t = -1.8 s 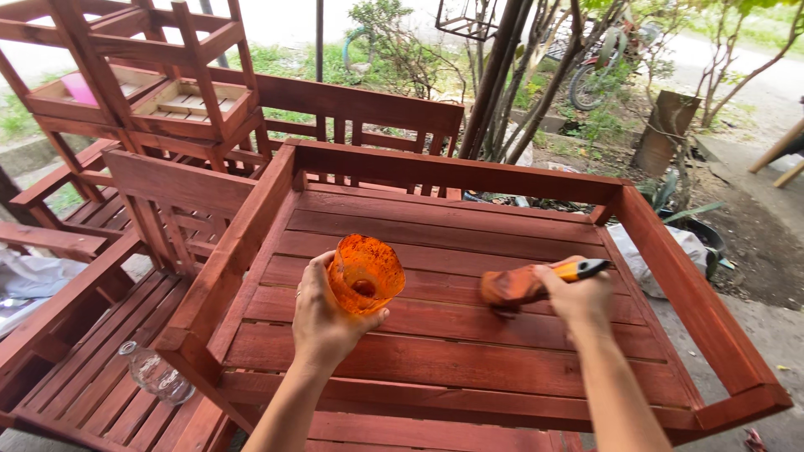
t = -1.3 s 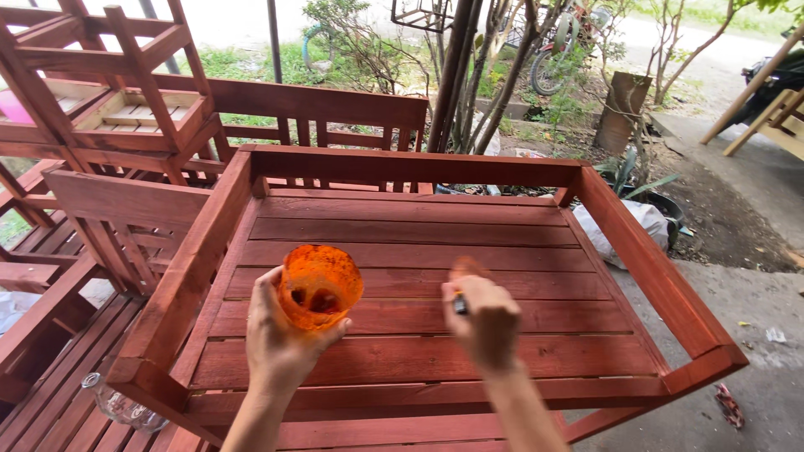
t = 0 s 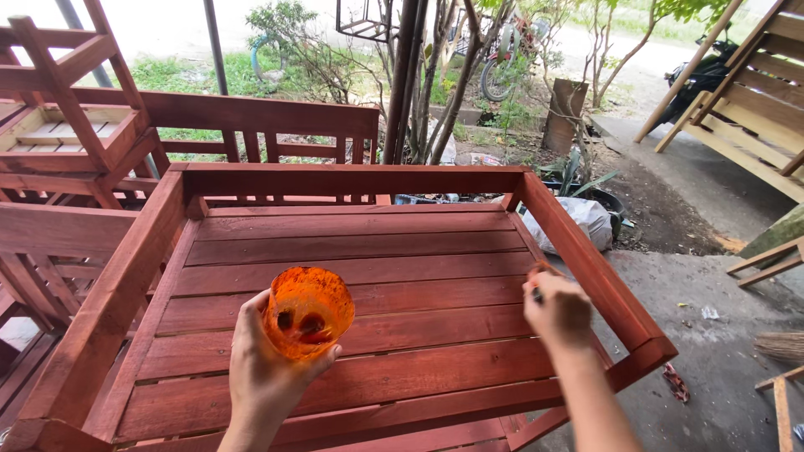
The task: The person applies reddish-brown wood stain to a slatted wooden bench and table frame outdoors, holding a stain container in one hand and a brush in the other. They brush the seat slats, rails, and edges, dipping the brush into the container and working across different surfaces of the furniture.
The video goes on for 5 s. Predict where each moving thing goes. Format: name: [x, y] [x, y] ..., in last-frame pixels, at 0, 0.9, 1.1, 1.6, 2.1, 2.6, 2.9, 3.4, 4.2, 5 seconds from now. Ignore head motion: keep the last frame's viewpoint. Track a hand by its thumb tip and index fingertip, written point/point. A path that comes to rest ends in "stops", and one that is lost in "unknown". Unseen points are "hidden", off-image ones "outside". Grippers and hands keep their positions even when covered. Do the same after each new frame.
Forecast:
orange-stained plastic cup: [308, 314] [358, 325] [357, 320] [345, 316] [316, 308] [199, 320] [166, 338] [163, 335] [197, 325] [181, 325]
paintbrush with yellow and black handle: [539, 282] [480, 316] [480, 313] [481, 306] [478, 290] [364, 265] [231, 270] [388, 260] [250, 285] [292, 259]
left hand: [336, 346]/[273, 293] [377, 363]/[327, 297] [374, 362]/[325, 290] [363, 355]/[314, 284] [339, 345]/[281, 280] [235, 352]/[146, 307] [210, 366]/[104, 325] [215, 361]/[111, 326] [216, 332]/[146, 295] [208, 351]/[126, 307]
right hand: [528, 283]/[533, 282] [480, 303]/[478, 307] [485, 301]/[482, 305] [488, 293]/[485, 300] [485, 273]/[483, 280] [366, 254]/[367, 256] [229, 266]/[230, 267] [387, 251]/[385, 251] [242, 272]/[248, 280] [294, 246]/[298, 254]

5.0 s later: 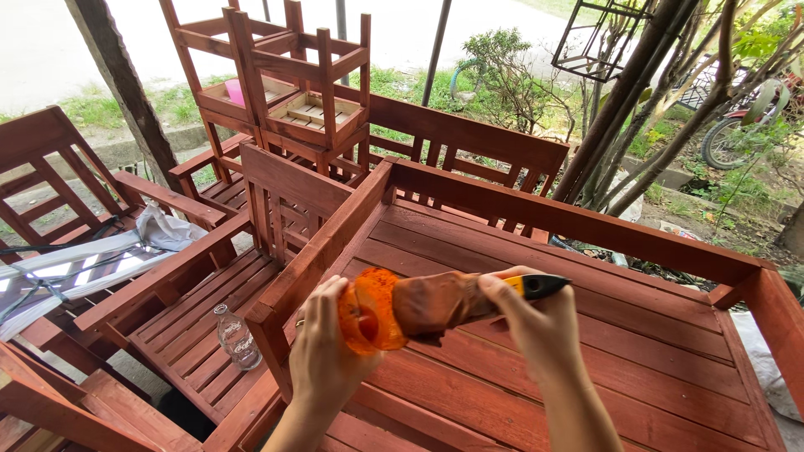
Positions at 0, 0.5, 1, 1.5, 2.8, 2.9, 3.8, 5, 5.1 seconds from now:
orange-stained plastic cup: [369, 313] [350, 315] [360, 288] [319, 289] [398, 303] [414, 307] [419, 317] [358, 309] [357, 306]
paintbrush with yellow and black handle: [477, 296] [476, 292] [519, 311] [382, 267] [502, 314] [538, 334] [572, 330] [409, 286] [410, 288]
left hand: [379, 343]/[342, 283] [372, 350]/[316, 289] [394, 322]/[330, 269] [361, 316]/[292, 275] [430, 338]/[381, 281] [441, 344]/[394, 284] [448, 355]/[403, 292] [390, 345]/[335, 284] [389, 342]/[333, 280]
right hand: [485, 285]/[483, 293] [483, 279]/[479, 283] [518, 300]/[520, 307] [381, 257]/[381, 264] [510, 307]/[507, 311] [546, 326]/[544, 329] [575, 321]/[574, 321] [406, 286]/[405, 278] [405, 291]/[404, 280]

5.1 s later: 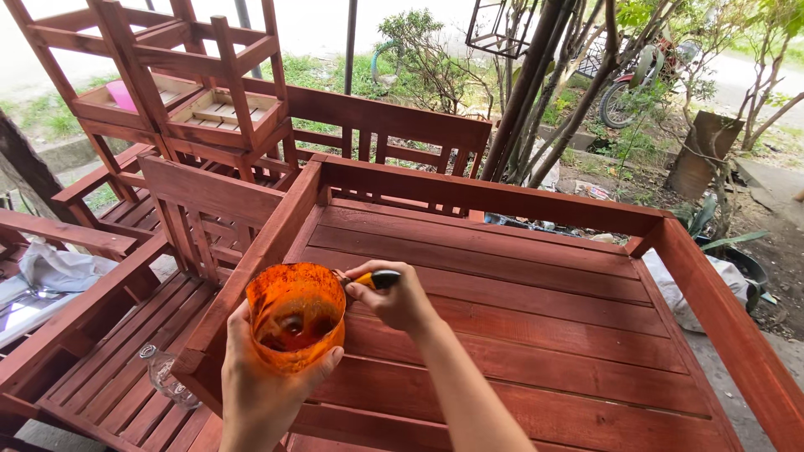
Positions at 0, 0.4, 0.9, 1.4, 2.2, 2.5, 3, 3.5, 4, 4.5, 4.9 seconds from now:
orange-stained plastic cup: [297, 316] [317, 305] [280, 352] [313, 326] [442, 325] [453, 336] [463, 339] [483, 351] [494, 366] [501, 373] [461, 319]
paintbrush with yellow and black handle: [353, 285] [583, 324] [355, 269] [418, 285] [559, 372] [700, 384] [588, 379] [700, 358] [608, 402] [550, 381] [556, 324]
left hand: [337, 347]/[265, 295] [356, 339]/[287, 281] [318, 378]/[246, 327] [349, 356]/[284, 307] [471, 363]/[417, 299] [480, 373]/[427, 305] [490, 381]/[437, 305] [501, 398]/[454, 310] [498, 398]/[476, 321] [496, 396]/[488, 326] [470, 359]/[425, 275]
right hand: [348, 290]/[345, 278] [592, 321]/[586, 312] [354, 262]/[353, 265] [422, 281]/[420, 281] [557, 386]/[557, 371] [692, 383]/[697, 372] [579, 405]/[578, 377] [689, 356]/[698, 349] [613, 406]/[600, 385] [543, 380]/[539, 364] [581, 321]/[570, 317]

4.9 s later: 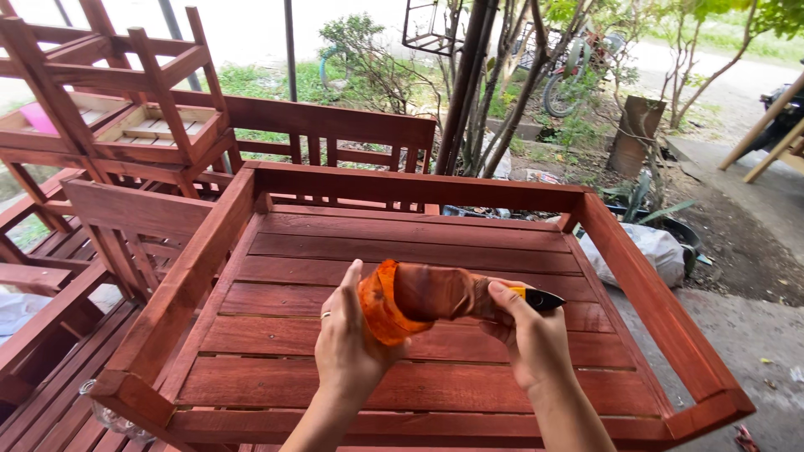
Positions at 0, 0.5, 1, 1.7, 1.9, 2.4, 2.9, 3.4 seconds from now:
orange-stained plastic cup: [391, 303] [295, 292] [300, 302] [318, 306] [317, 313] [338, 310] [354, 311] [376, 317]
paintbrush with yellow and black handle: [477, 296] [453, 263] [466, 279] [557, 274] [527, 269] [606, 297] [554, 292] [517, 295]
left hand: [404, 340]/[351, 265] [324, 324]/[244, 263] [330, 336]/[251, 272] [343, 339]/[272, 279] [346, 345]/[272, 283] [366, 342]/[296, 281] [379, 342]/[313, 277] [401, 351]/[339, 279]
right hand: [497, 291]/[489, 289] [458, 253]/[457, 255] [461, 283]/[465, 274] [556, 263]/[564, 264] [520, 257]/[525, 261] [595, 285]/[601, 285] [548, 299]/[549, 291] [513, 309]/[512, 302]

